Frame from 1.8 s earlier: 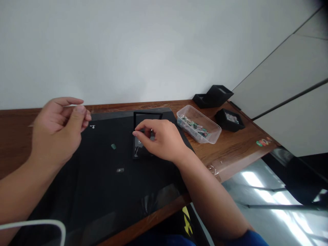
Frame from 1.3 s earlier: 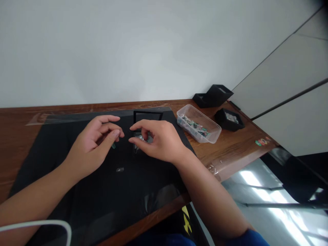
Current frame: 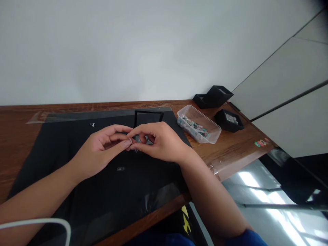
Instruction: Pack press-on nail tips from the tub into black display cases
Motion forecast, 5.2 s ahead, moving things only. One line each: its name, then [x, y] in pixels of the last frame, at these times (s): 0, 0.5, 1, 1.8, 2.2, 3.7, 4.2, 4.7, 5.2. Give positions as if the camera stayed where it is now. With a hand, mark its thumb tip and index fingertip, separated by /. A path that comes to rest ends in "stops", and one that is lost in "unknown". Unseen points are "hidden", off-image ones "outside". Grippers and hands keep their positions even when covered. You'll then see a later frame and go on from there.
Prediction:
pink press-on nail tip: [130, 140] [131, 141] [156, 138] [153, 140] stops
left hand: [132, 140]/[132, 132] [134, 142]/[133, 138] [115, 146]/[117, 136] [115, 144]/[112, 144] [118, 142]/[113, 140] [123, 141]/[118, 139] stops
right hand: [132, 146]/[128, 138] [133, 146]/[128, 139] [157, 141]/[157, 138] [154, 144]/[155, 139] [153, 143]/[154, 136] [122, 165]/[121, 165] [123, 169]/[122, 167] stops

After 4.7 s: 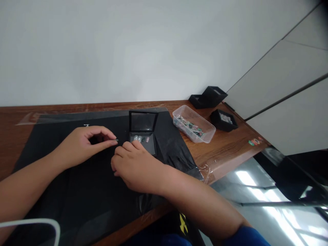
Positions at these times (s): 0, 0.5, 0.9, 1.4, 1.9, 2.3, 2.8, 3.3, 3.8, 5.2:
green press-on nail tip: [117, 140] [118, 140] [118, 139] [119, 140] [121, 146] [119, 151] [119, 150] [119, 150] [119, 150] [151, 141]
left hand: [118, 142]/[113, 140] [117, 142]/[114, 141] [117, 142]/[114, 141] [117, 143]/[114, 141] [120, 150]/[116, 149] [120, 152]/[121, 151] [118, 153]/[121, 151] [120, 150]/[118, 155] [119, 144]/[113, 154] [118, 167]/[115, 161]
right hand: [117, 169]/[118, 168] [118, 168]/[119, 168] [120, 168]/[118, 169] [110, 173]/[115, 170] [122, 147]/[121, 146] [119, 157]/[112, 150] [116, 151]/[114, 151] [121, 145]/[112, 146] [113, 160]/[118, 150] [150, 145]/[149, 138]

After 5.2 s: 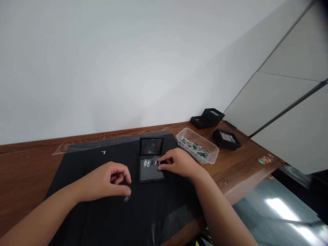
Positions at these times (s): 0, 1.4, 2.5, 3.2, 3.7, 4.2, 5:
translucent grey press-on nail tip: [127, 198] [141, 175] hidden [143, 175] [141, 170] [141, 169] [150, 169]
left hand: [131, 192]/[127, 186] [140, 178]/[136, 176] [141, 181]/[144, 174] [141, 176]/[140, 175] [141, 170]/[143, 168] [141, 171]/[140, 173] [130, 158]/[134, 158]
right hand: [158, 169]/[157, 161] [147, 189]/[142, 175] [141, 186]/[139, 183] [141, 180]/[143, 168] [143, 175]/[139, 169] [142, 176]/[139, 169] [152, 171]/[151, 166]

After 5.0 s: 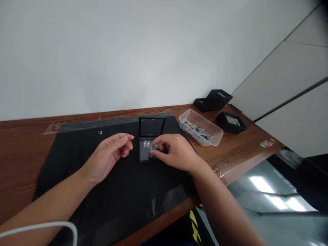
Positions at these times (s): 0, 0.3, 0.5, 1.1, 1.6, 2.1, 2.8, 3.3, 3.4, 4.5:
translucent grey press-on nail tip: [151, 150] [147, 152] [145, 153] [145, 154] [145, 154] [145, 154] [145, 154] [145, 154] [145, 154] hidden
dark press-on nail tip: hidden hidden hidden hidden hidden hidden [193, 121] [167, 127] [152, 133] [140, 148]
left hand: [129, 137]/[133, 139] [130, 139]/[134, 141] [135, 143]/[137, 144] [136, 144]/[138, 146] [136, 146]/[138, 147] [137, 149]/[140, 148] [137, 152]/[142, 148] [138, 150]/[140, 147] [139, 152]/[141, 147] [143, 153]/[143, 151]
right hand: [153, 152]/[152, 147] [149, 156]/[149, 151] [146, 157]/[147, 152] [156, 139]/[157, 138] [196, 124]/[195, 120] [189, 126]/[189, 126] [195, 122]/[195, 123] [168, 124]/[169, 127] [153, 131]/[154, 134] [136, 147]/[140, 148]

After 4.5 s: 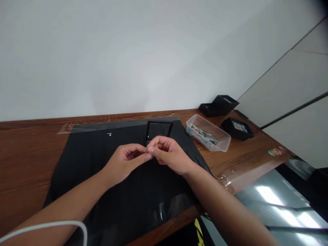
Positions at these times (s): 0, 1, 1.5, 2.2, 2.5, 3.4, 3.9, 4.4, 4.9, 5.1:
dark press-on nail tip: [149, 152] [146, 146] [146, 146] [148, 150] [147, 152] [154, 159] stops
left hand: [152, 157]/[152, 155] [147, 149]/[146, 153] [145, 146]/[146, 154] [146, 151]/[146, 154] [146, 151]/[147, 156] [149, 161]/[151, 162] [149, 163]/[154, 163] [150, 163]/[155, 161] [151, 161]/[154, 155] [153, 161]/[155, 155]
right hand: [147, 151]/[150, 151] [147, 149]/[145, 145] [149, 148]/[145, 145] [145, 155]/[139, 143] [146, 155]/[140, 146] [154, 163]/[155, 154] [154, 163]/[154, 155] [155, 162]/[154, 153] [156, 160]/[157, 154] [156, 159]/[156, 154]

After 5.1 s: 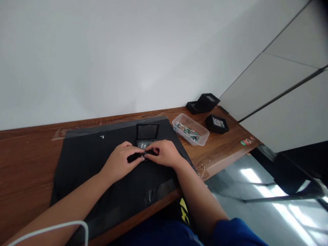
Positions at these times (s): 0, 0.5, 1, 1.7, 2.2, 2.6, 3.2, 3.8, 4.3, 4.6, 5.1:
teal press-on nail tip: hidden hidden hidden hidden hidden hidden [185, 128] [186, 124] [147, 149] [146, 150] [145, 151]
right hand: [145, 156]/[146, 151] [146, 156]/[144, 154] [145, 155]/[145, 153] [146, 156]/[145, 155] [151, 149]/[150, 148] [188, 131]/[188, 130] [186, 131]/[186, 129] [186, 126]/[184, 126] [150, 148]/[146, 148] [152, 149]/[146, 149] [151, 151]/[144, 151]

